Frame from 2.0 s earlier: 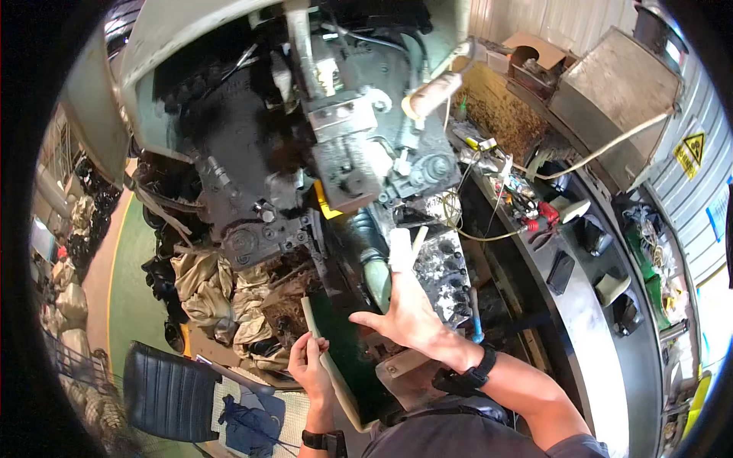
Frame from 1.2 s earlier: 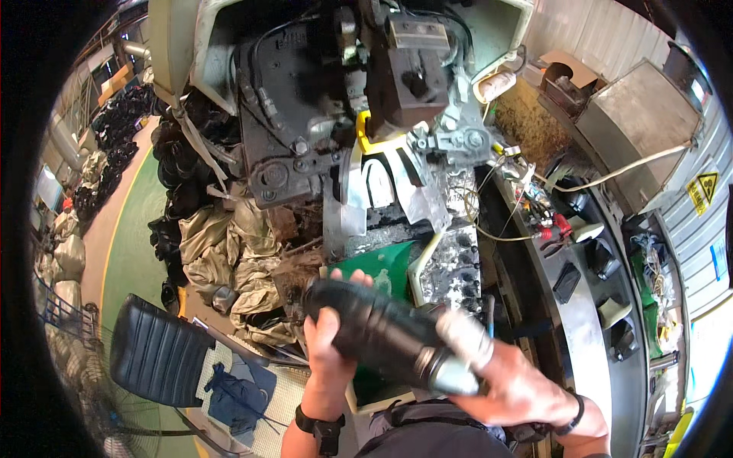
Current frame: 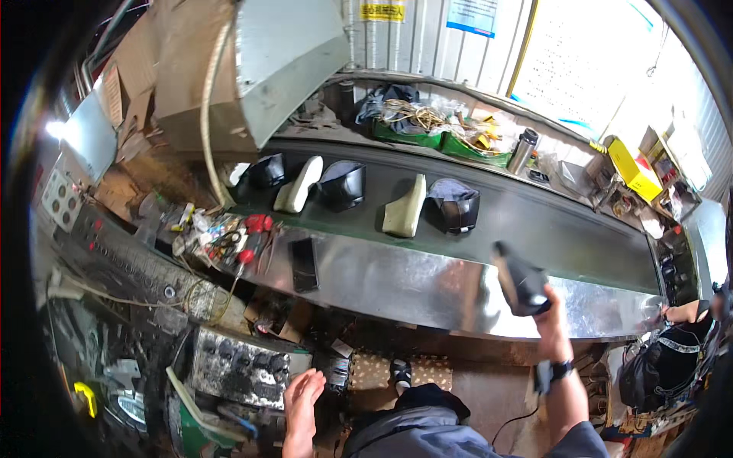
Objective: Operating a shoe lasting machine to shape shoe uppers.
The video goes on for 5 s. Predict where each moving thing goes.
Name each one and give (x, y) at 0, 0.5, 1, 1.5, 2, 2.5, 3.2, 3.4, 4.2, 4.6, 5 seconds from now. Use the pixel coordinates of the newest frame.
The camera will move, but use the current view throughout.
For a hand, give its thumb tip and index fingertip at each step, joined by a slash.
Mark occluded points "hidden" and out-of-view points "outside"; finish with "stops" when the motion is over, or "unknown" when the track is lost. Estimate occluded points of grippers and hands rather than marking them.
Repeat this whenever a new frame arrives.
black leather shoe on a pale green last: (521, 281) (592, 242) stops
black leather shoe upper: (455, 206) (455, 206) (491, 272) (500, 289) (470, 292) (437, 291) (434, 301) (407, 309) outside (147, 429) (145, 418)
pale green shoe last: (407, 210) (407, 210) (427, 205) (438, 233) (443, 273) (447, 318) (453, 334) (431, 354) outside (163, 456) (159, 445)
left hand: (312, 378)/(314, 372) (335, 344)/(332, 341) (434, 239)/(414, 217) (417, 271)/(432, 240) (419, 249)/(435, 261) (419, 248)/(412, 254) (421, 268)/(406, 273) (383, 268)/(372, 276) (130, 444)/(131, 433) (161, 442)/(164, 429) (160, 430)/(163, 418)
right hand: (548, 287)/(543, 282) (471, 234)/(484, 238) (520, 308)/(516, 303) (526, 330)/(512, 326) (504, 326)/(506, 314) (434, 343)/(475, 304) (443, 367)/(459, 323) (438, 347)/(448, 303) (181, 432)/(184, 434) (165, 411)/(168, 414) (163, 398)/(166, 398)

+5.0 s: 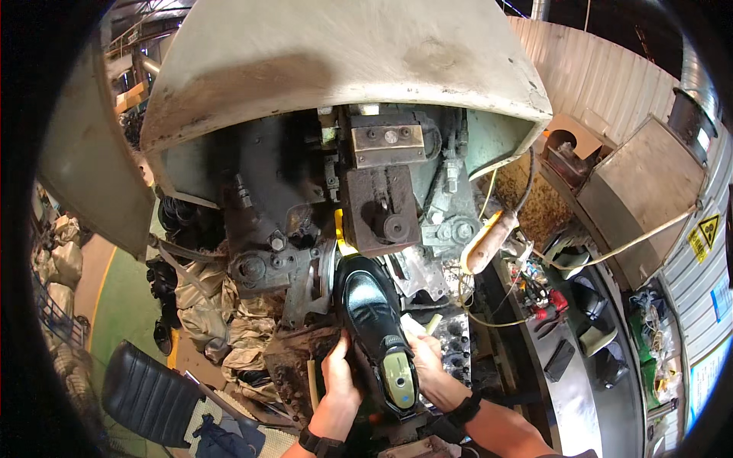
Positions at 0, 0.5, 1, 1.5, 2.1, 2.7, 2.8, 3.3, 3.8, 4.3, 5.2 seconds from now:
black leather shoe upper: (610, 369) (610, 369) (610, 369) (610, 369) (610, 369) (610, 369) (610, 369) (610, 369) (610, 380) (570, 451) (573, 449)
pale green shoe last: (597, 341) (597, 341) (597, 341) (597, 341) (597, 341) (597, 341) (597, 341) (597, 341) (597, 341) (611, 358) (616, 407)
left hand: (345, 331)/(363, 328) (340, 334)/(352, 331) (340, 331)/(357, 329) (301, 378)/(307, 380) (307, 425)/(309, 422) (502, 409)/(494, 408) (509, 429)/(498, 426) (548, 420)/(538, 417) (610, 404)/(615, 393) (585, 378)/(597, 353) (601, 416)/(595, 423)
right hand: (403, 326)/(401, 327) (398, 321)/(391, 319) (399, 322)/(391, 321) (453, 360)/(470, 350) (506, 423)/(508, 420) (554, 423)/(565, 414) (553, 429)/(568, 417) (555, 436)/(567, 425) outside outside outside

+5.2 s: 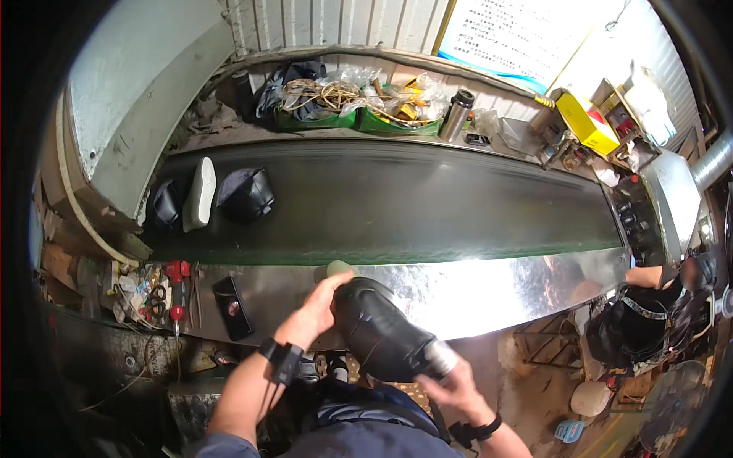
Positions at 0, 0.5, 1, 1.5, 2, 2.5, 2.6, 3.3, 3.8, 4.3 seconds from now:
black leather shoe upper: (384, 330) (374, 324) (378, 331) (356, 359) outside outside outside hidden outside outside
pale green shoe last: (340, 271) (399, 355) (405, 367) (391, 407) outside outside outside hidden hidden hidden
left hand: (354, 276)/(362, 285) (341, 273)/(335, 280) (371, 295)/(344, 290) (317, 313)/(305, 318) outside/(177, 456) unknown
right hand: (425, 373)/(430, 354) (388, 379)/(416, 329) (402, 385)/(408, 346) (378, 348)/(386, 324) (237, 443)/(245, 440) outside outside outside outside outside

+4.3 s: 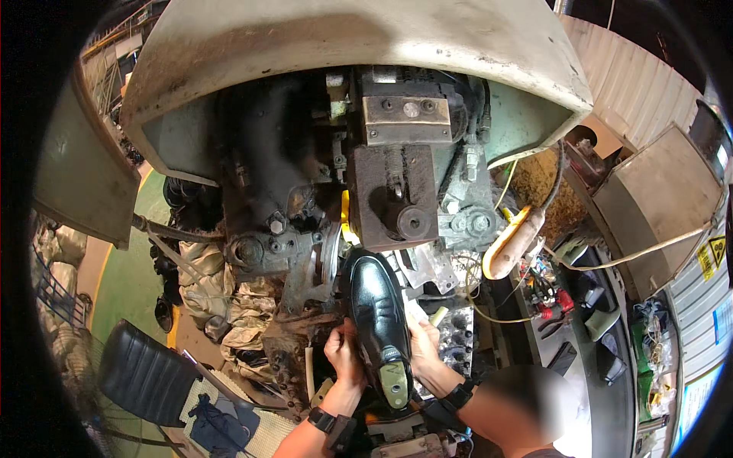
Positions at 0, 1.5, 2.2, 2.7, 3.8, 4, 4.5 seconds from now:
black leather shoe upper: (610, 361) (610, 361) (610, 361) (610, 361) (610, 361) (610, 361) (606, 431)
left hand: (345, 322)/(356, 329) (340, 416)/(342, 403) (293, 436)/(279, 412) outside/(395, 414) (474, 428)/(477, 415) (502, 426)/(503, 414) (566, 392)/(571, 384)
right hand: (405, 311)/(398, 308) (495, 378)/(498, 377) (496, 387)/(508, 363) outside/(450, 457) (594, 410)/(590, 411) (608, 403)/(601, 406) outside

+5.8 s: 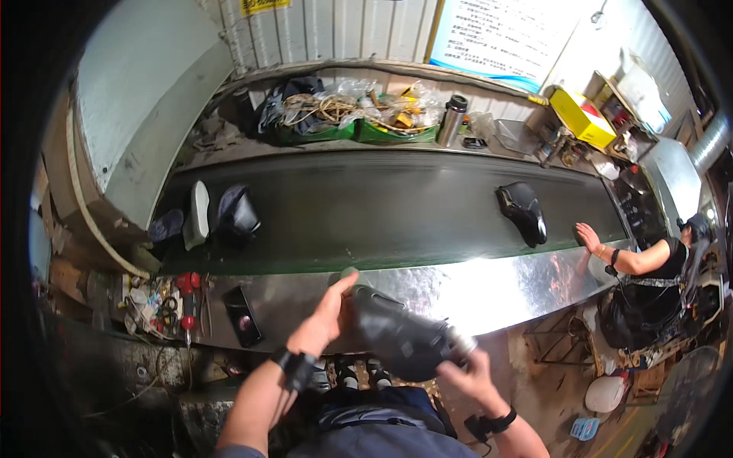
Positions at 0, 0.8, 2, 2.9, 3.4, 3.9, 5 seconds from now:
black leather shoe upper: (401, 334) (376, 334) outside hidden hidden hidden hidden
pale green shoe last: (347, 276) (396, 362) outside hidden outside stops
left hand: (351, 279)/(365, 290) (368, 300)/(339, 292) outside outside outside outside outside
right hand: (442, 364)/(447, 339) (397, 383)/(407, 342) outside/(226, 457) outside outside outside (261, 392)/(265, 387)

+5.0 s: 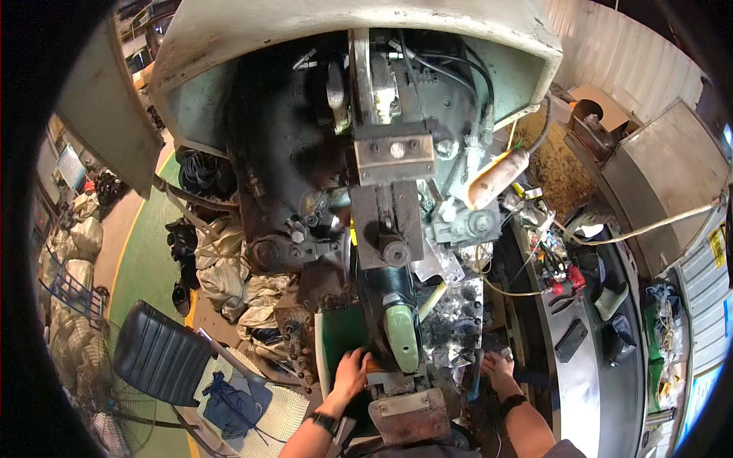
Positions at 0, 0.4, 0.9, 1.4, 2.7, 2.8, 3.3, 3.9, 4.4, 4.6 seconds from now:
black leather shoe upper: hidden (356, 394) outside (642, 434) outside stops
pale green shoe last: hidden hidden outside (588, 453) hidden hidden hidden hidden hidden hidden
black leather shoe upper: (387, 295) (387, 295) (387, 295) (387, 295) hidden hidden hidden (481, 358) (608, 414) (641, 424)
pale green shoe last: (401, 337) (401, 337) (401, 337) (401, 337) hidden hidden hidden hidden (579, 421) (647, 418)
left hand: (367, 363)/(364, 352) (361, 400)/(347, 375) (261, 349)/(289, 333) (550, 345)/(547, 342) (517, 355)/(521, 346) (511, 340)/(513, 330) unknown
right hand: (493, 354)/(493, 355) (505, 346)/(503, 343) outside/(430, 404) outside/(598, 429) (589, 438)/(588, 439) (572, 417)/(565, 419) (552, 410)/(558, 397) (583, 398)/(580, 392) (630, 416)/(630, 413) (644, 432)/(647, 440)

